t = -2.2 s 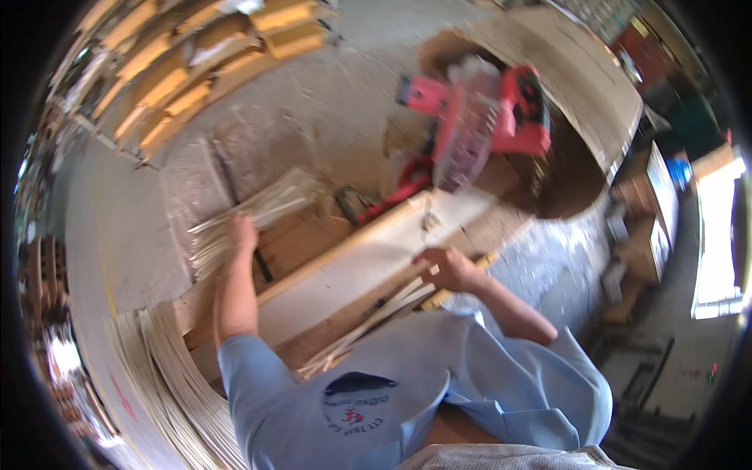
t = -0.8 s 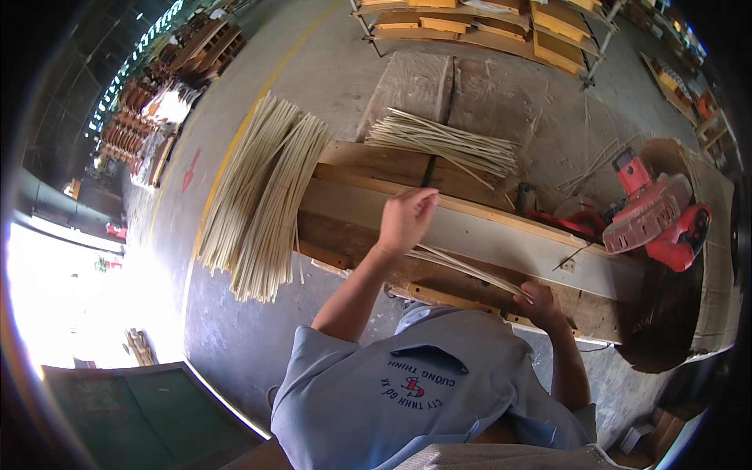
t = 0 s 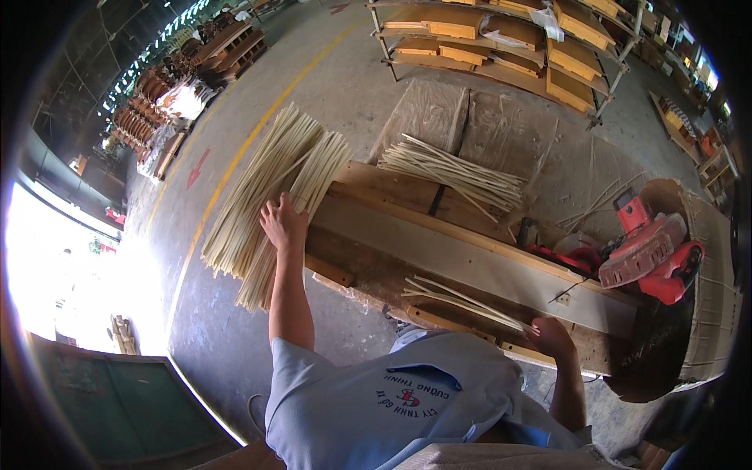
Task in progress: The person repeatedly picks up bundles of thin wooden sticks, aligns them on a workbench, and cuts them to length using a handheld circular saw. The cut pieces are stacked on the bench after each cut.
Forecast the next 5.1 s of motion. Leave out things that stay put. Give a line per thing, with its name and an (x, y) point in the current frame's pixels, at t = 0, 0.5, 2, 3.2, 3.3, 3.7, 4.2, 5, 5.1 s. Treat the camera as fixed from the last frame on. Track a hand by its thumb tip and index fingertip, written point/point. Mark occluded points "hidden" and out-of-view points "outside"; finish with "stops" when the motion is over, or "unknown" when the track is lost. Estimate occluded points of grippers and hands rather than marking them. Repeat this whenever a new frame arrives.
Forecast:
thick bundle of thin wooden sticks: (294, 214) (303, 216) (319, 235) stops
handful of thin wooden sticks: hidden hidden hidden (255, 178) (256, 175) (234, 167) (351, 225) (402, 220) (405, 219)
left hand: (299, 212)/(283, 192) (314, 213)/(297, 191) (263, 212)/(240, 182) (248, 203)/(243, 184) (248, 203)/(242, 184) (233, 196)/(219, 181) (331, 247)/(329, 238) (380, 254)/(376, 248) (387, 251)/(384, 247)

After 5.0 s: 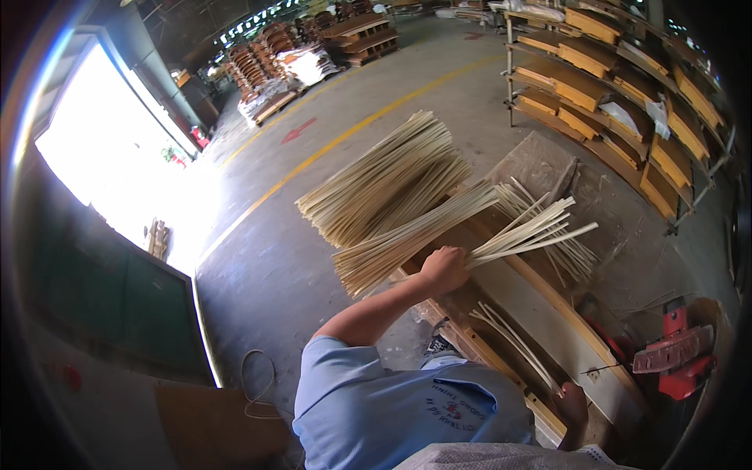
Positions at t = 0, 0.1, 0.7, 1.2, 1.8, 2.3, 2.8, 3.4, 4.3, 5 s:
small bunch of thin wooden sticks: (521, 345) (521, 347) (518, 354) (545, 315) (588, 247) (529, 294) (514, 314) (546, 292) (553, 310) (546, 311)
handful of thin wooden sticks: (493, 248) (494, 249) (473, 235) (472, 237) (506, 252) stops
left hand: (462, 270)/(459, 265) (467, 271)/(464, 267) (452, 253)/(440, 255) (452, 243)/(441, 247) (548, 264)/(557, 265) (573, 364)/(599, 335) (567, 359)/(580, 352) (549, 348)/(549, 344) (559, 275)/(563, 279) (550, 262)/(551, 267)
right hand: (554, 398)/(562, 396) (553, 398)/(561, 397) (548, 397)/(554, 401) (559, 385)/(559, 387) (536, 322)/(539, 318) (529, 346)/(530, 340) (527, 343)/(531, 338) (556, 370)/(560, 370) (536, 387)/(535, 395) (538, 383)/(538, 388)

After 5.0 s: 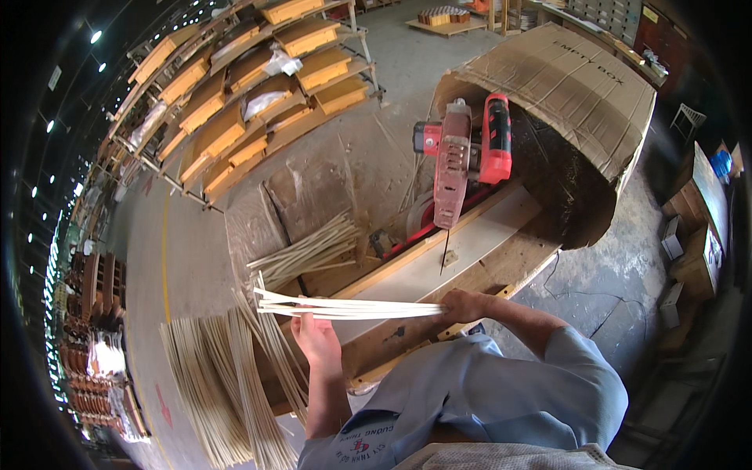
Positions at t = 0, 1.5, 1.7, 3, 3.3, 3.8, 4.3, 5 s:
small bunch of thin wooden sticks: (355, 309) (384, 292) (386, 310) (389, 285) (390, 283) (390, 281) (388, 283) (390, 276)
left hand: (301, 301)/(307, 300) (263, 322)/(252, 316) (381, 312)/(372, 291) (373, 296)/(362, 310) (373, 294)/(363, 307) (374, 294)/(361, 302) (372, 294)/(360, 302) (372, 279)/(372, 275)
right hand: (434, 322)/(444, 316) (459, 290)/(464, 287) (454, 292)/(455, 289) (414, 305)/(414, 269) (416, 304)/(415, 268) stops

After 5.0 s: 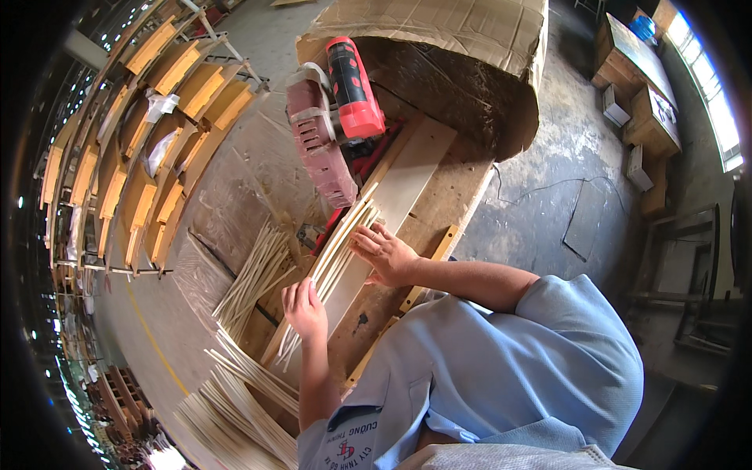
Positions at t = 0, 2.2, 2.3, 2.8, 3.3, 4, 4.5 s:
left hand: (311, 283)/(309, 279) (328, 291)/(324, 282) (327, 290)/(324, 282) (335, 286)/(330, 276) (357, 257)/(352, 242) stops
right hand: (367, 285)/(350, 244) (368, 288)/(356, 247) (367, 287)/(355, 246) (369, 285)/(354, 237) (372, 252)/(362, 218) (379, 204)/(374, 203) (380, 204)/(376, 205)

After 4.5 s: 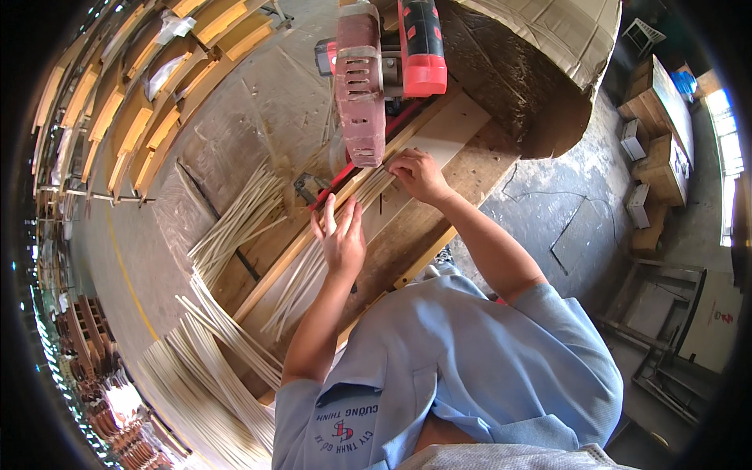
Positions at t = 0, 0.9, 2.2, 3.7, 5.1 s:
small bunch of thin wooden sticks: (329, 235) (331, 234) (327, 238) (325, 245) (315, 250)
right hand: (394, 170)/(389, 170) (394, 173)/(386, 172) (396, 181)/(391, 178) (386, 216)/(381, 186) (393, 9)/outside

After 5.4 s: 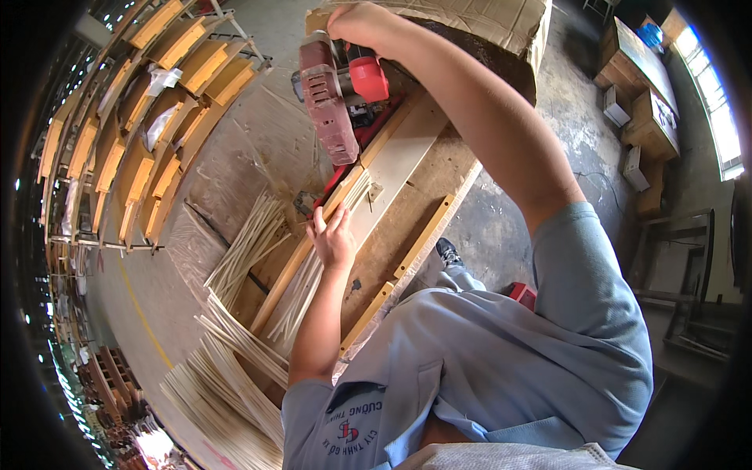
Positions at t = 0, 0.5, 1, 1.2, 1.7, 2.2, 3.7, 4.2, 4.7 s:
small bunch of thin wooden sticks: (321, 253) (314, 271) (310, 280) (307, 284) stops
red circular saw: (336, 89) (312, 128) (321, 136) (323, 129) (328, 131) (327, 136) (331, 140) (318, 129) (305, 110)
right hand: (312, 53)/(311, 47) (308, 67)/(302, 69) (326, 129)/(321, 124) (327, 141)/(322, 135) (341, 164)/(329, 151) (347, 171)/(332, 158) (360, 197)/(345, 183) (324, 115)/(320, 98) (356, 79)/(358, 69)

